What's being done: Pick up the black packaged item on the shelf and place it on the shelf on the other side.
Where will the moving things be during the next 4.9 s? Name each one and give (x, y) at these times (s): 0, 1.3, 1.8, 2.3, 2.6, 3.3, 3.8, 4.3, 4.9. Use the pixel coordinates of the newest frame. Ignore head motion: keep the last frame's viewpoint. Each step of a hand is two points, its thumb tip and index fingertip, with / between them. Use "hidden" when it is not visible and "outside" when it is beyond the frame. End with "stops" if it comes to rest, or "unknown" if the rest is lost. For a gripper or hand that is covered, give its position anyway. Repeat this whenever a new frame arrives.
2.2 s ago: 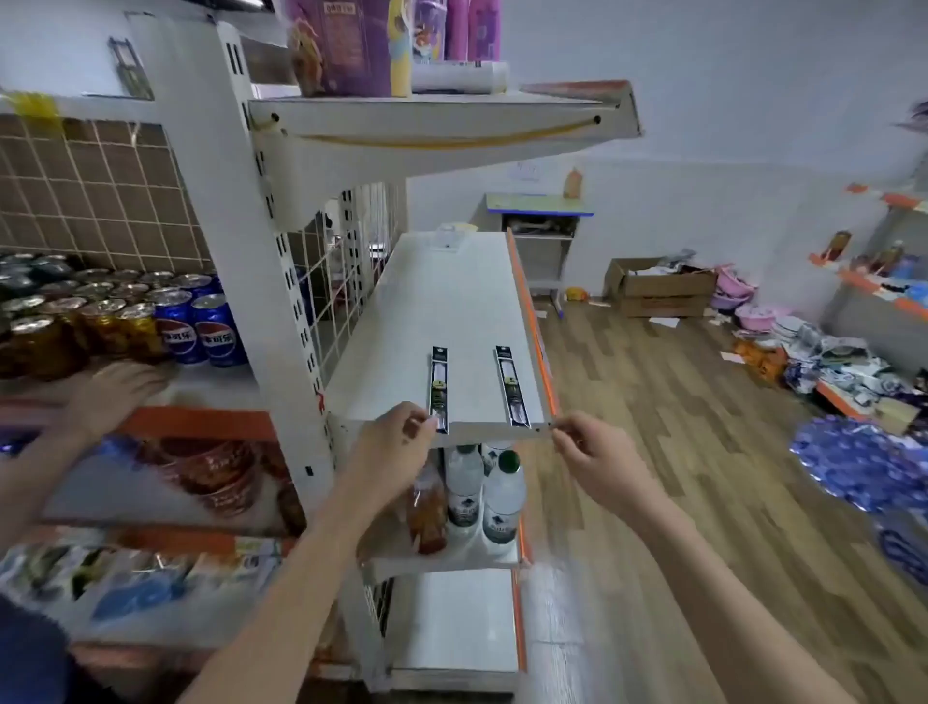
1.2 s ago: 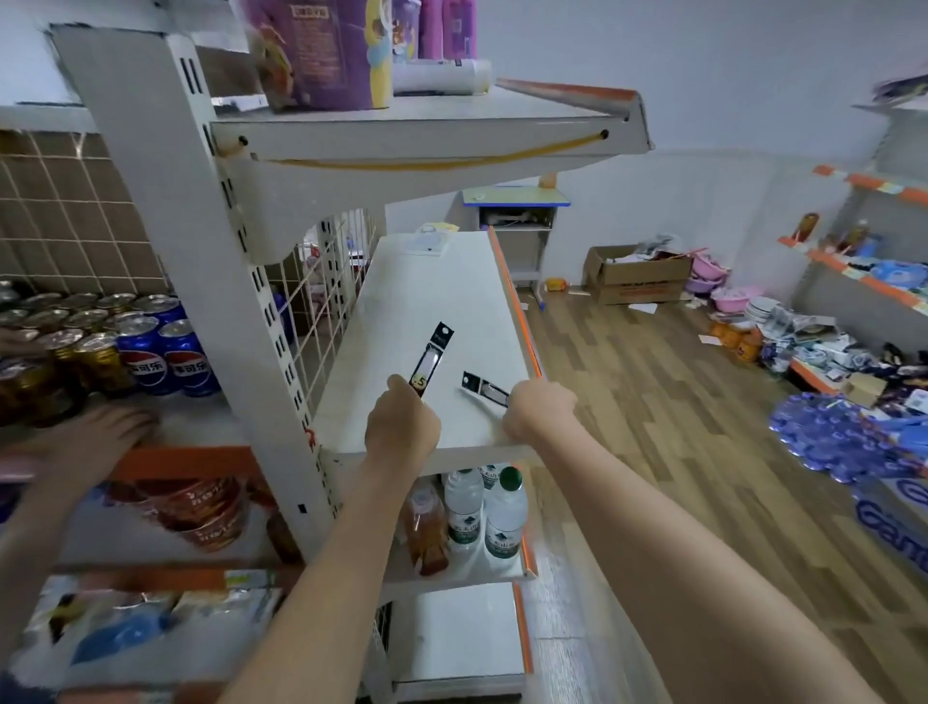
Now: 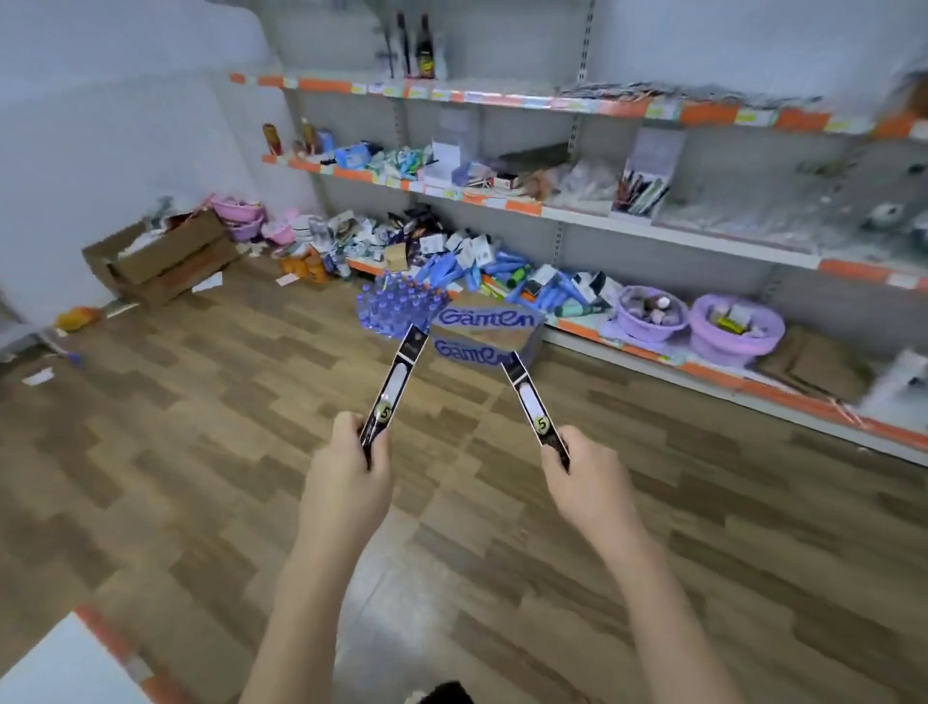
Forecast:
black pen refill packet: (392, 389) (653, 113) (689, 66) (731, 61) (767, 51) (815, 63) (826, 75) (857, 96) (868, 110)
black pen refill packet: (535, 409) (755, 142) (773, 96) (820, 91) (854, 76) (881, 100) stops
left hand: (377, 425)/(367, 435) (642, 129)/(644, 140) (679, 78)/(677, 89) (721, 72)/(720, 81) (759, 63)/(757, 73) (809, 71)/(806, 63) (823, 78)/(826, 81) (864, 98)/(861, 108) (842, 85)/(838, 88)
right hand: (549, 442)/(548, 452) (761, 154)/(759, 162) (772, 109)/(773, 116) (817, 100)/(816, 108) (853, 87)/(855, 91) (887, 103)/(891, 95) (889, 105)/(886, 112) (895, 112)/(889, 110) (881, 107)/(877, 107)

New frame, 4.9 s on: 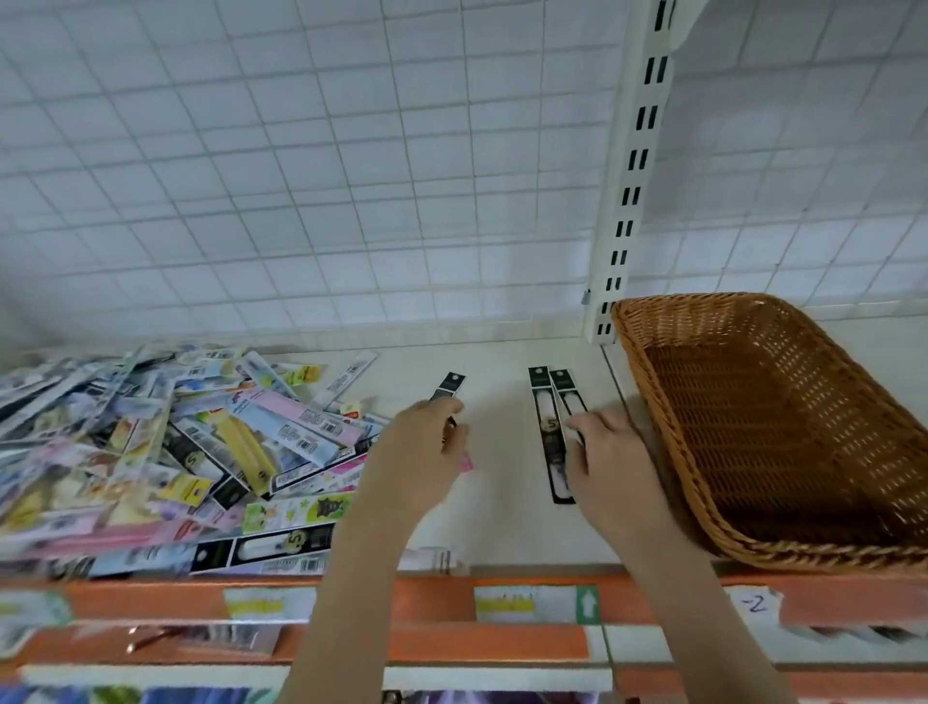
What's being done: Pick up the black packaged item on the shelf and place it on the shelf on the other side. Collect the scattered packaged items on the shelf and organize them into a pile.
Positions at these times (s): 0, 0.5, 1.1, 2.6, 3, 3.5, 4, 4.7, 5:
black pen refill packet: (576, 414) (588, 431) stops
bunch of black, blue and pink refill packets: (271, 546) (271, 546) (271, 546) (235, 472) (147, 499) (81, 408) (262, 402) (283, 397) (230, 385)
bunch of green, yellow and pastel refill packets: (302, 511) (302, 511) (277, 440) (318, 415) (277, 407) (280, 397) (318, 361) (348, 375) (329, 381)
left hand: (465, 413)/(465, 398) (243, 495)/(255, 491) (124, 465)/(139, 461) (192, 456)/(213, 446) (141, 443)/(132, 465) (90, 415)/(72, 402) (267, 412)/(244, 420) (284, 425)/(264, 436) (241, 412)/(209, 430)
right hand: (574, 443)/(566, 434) (416, 457)/(413, 458) (319, 463)/(327, 462) (344, 421)/(360, 408) (283, 419)/(323, 396) (294, 404)/(318, 393) (353, 388)/(363, 399) (368, 401)/(382, 399) (359, 398)/(365, 406)

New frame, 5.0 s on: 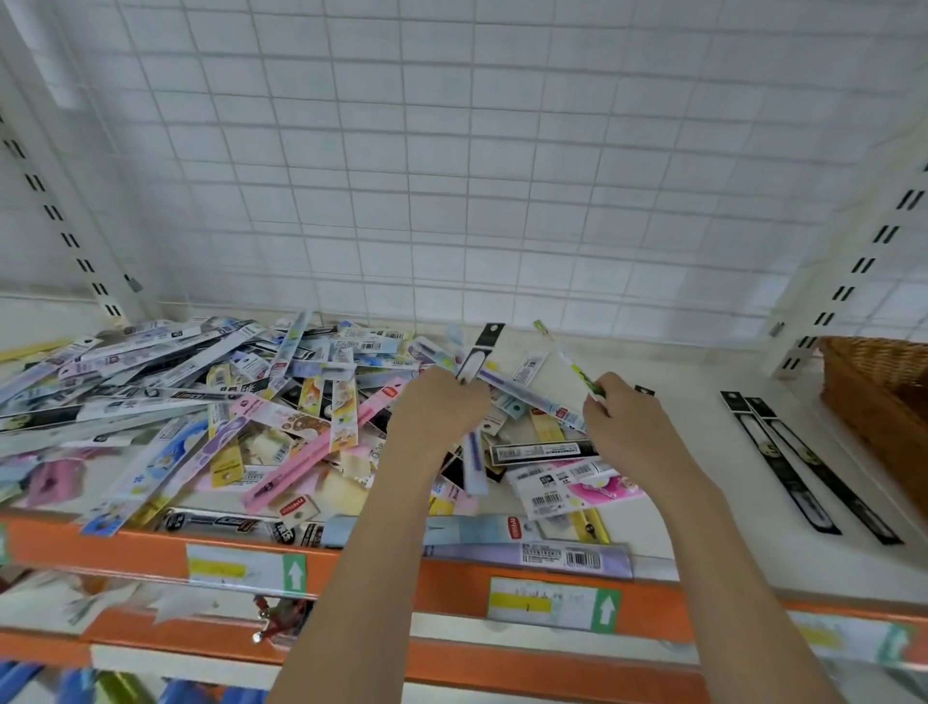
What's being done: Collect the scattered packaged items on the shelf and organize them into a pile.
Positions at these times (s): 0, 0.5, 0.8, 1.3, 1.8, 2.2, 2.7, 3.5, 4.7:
bunch of black, blue and pink refill packets: (474, 363) (352, 347) (345, 349) (465, 323) (479, 360) (498, 298) (444, 297) (385, 330) (353, 295)
bunch of green, yellow and pastel refill packets: (580, 373) (539, 376) (526, 370) (593, 350) (604, 360) (605, 335) (546, 357) (471, 374) (457, 368)
left hand: (474, 392)/(460, 405) (358, 362)/(367, 367) (349, 369)/(341, 397) (448, 353)/(446, 362) (463, 363)/(465, 371) (475, 303)/(471, 300) (445, 318)/(423, 330) (383, 347)/(367, 366) (352, 300)/(351, 330)
right hand: (590, 396)/(589, 405) (538, 388)/(549, 394) (527, 382)/(541, 395) (589, 365)/(599, 379) (598, 380)/(601, 383) (607, 364)/(609, 319) (542, 368)/(552, 373) (508, 397)/(497, 371) (472, 392)/(484, 377)

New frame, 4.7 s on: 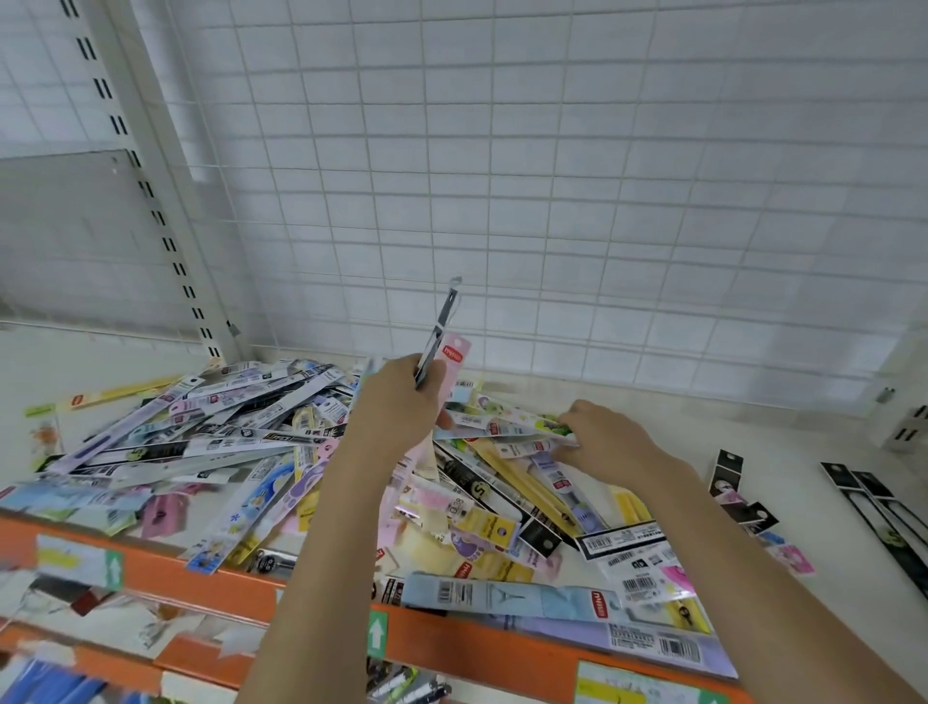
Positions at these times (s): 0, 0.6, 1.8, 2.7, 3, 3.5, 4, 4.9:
bunch of black, blue and pink refill packets: (439, 353) (405, 371) (403, 379) (374, 361) (400, 364) (427, 363) (408, 406) (434, 404)
bunch of green, yellow and pastel refill packets: (529, 422) (530, 387) (519, 399) (449, 413) (499, 388) (517, 406) (503, 419) (558, 390)
left hand: (440, 357)/(440, 388) (400, 412)/(389, 419) (427, 403)/(430, 410) (368, 392)/(400, 383) (406, 367)/(425, 405) (428, 383)/(448, 395) (398, 432)/(392, 453) (430, 441)/(425, 409)
right hand: (545, 448)/(556, 432) (535, 401)/(552, 395) (523, 419)/(530, 438) (445, 443)/(472, 453) (494, 413)/(498, 419) (519, 432)/(512, 439) (486, 453)/(514, 455) (534, 420)/(534, 431)

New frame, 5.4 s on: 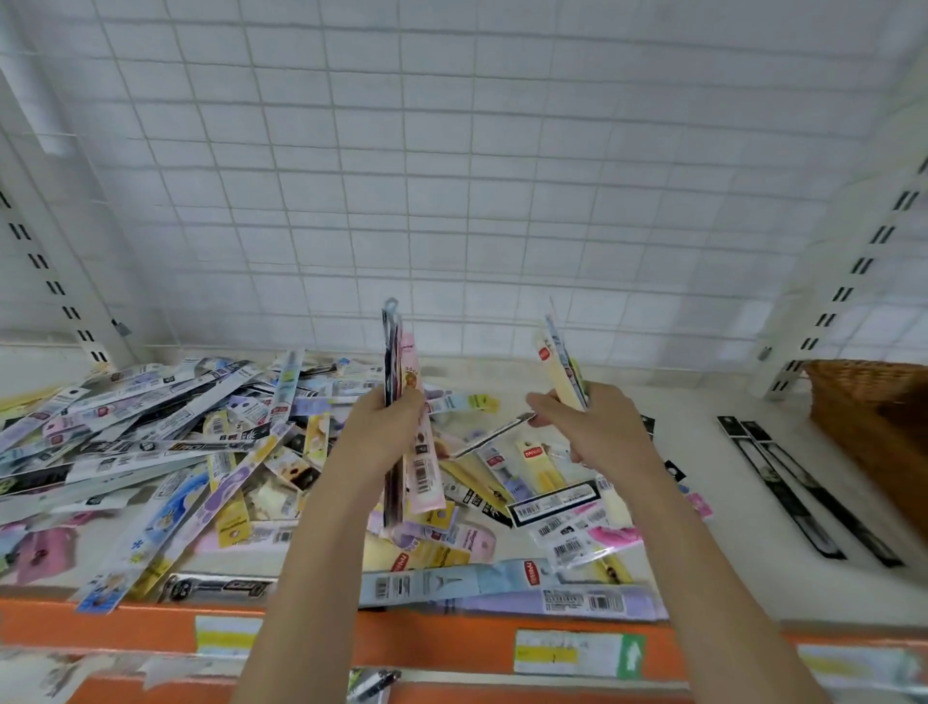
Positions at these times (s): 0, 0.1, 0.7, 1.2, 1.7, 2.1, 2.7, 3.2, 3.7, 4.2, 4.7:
bunch of black, blue and pink refill packets: (402, 399) (432, 394) (501, 402) (625, 445) (552, 387) (604, 449) (509, 407) (479, 395) (457, 383) (480, 372) (562, 397)
bunch of green, yellow and pastel refill packets: (566, 372) (593, 374) (653, 382) (763, 407) (698, 401) (683, 429) (661, 444) (630, 387) (575, 365) (568, 362) (658, 381)
left hand: (418, 394)/(422, 407) (443, 410)/(437, 424) (492, 433)/(497, 444) (627, 500)/(588, 494) (527, 416)/(527, 430) (597, 492)/(564, 486) (496, 426)/(487, 446) (469, 427)/(455, 443) (453, 412)/(439, 432) (474, 401)/(465, 417) (576, 423)/(543, 441)
right hand: (535, 392)/(534, 405) (559, 399)/(561, 414) (629, 418)/(631, 407) (729, 428)/(735, 450) (667, 429)/(694, 447) (669, 471)/(679, 480) (622, 476)/(661, 500) (619, 421)/(618, 419) (565, 397)/(580, 378) (561, 399)/(578, 385) (646, 407)/(660, 421)

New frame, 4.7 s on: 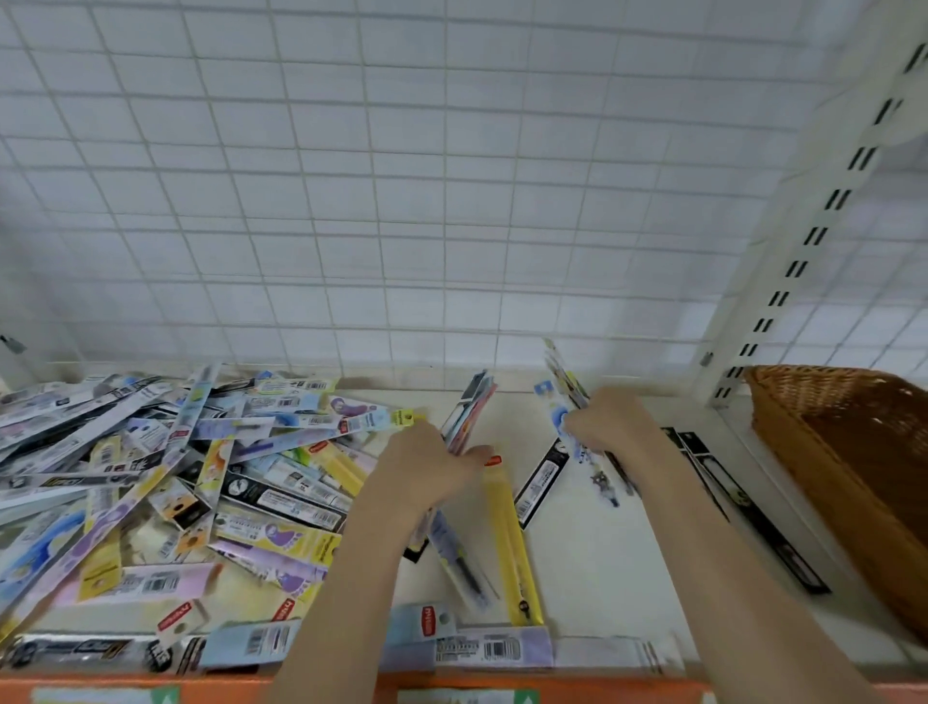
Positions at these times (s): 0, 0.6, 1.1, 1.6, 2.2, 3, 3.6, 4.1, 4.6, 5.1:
bunch of black, blue and pink refill packets: (463, 421) (515, 457) (563, 430) (597, 398) (598, 429) (640, 490) stops
bunch of green, yellow and pastel refill packets: (576, 398) (560, 437) (631, 437) (723, 411) (695, 413) (698, 485) (707, 481) stops
purple and yellow refill packets: (458, 559) (458, 559) (458, 559) (458, 559) (458, 559) (458, 559) (458, 559) (389, 461) (304, 469) (303, 438)
left hand: (489, 444)/(448, 467) (545, 492)/(489, 496) (568, 461)/(552, 475) (622, 413)/(608, 421) (620, 442)/(610, 451) (658, 476)/(603, 463) (379, 503)/(363, 489) (241, 510)/(248, 507) (164, 518)/(173, 524) (133, 515)/(142, 467)
right hand: (572, 422)/(584, 437) (567, 461)/(569, 455) (630, 462)/(651, 474) (685, 413)/(699, 429) (678, 421)/(696, 411) (680, 460)/(700, 460) (481, 493)/(489, 495) (445, 488)/(448, 505) (356, 477)/(380, 486) (373, 460)/(386, 445)

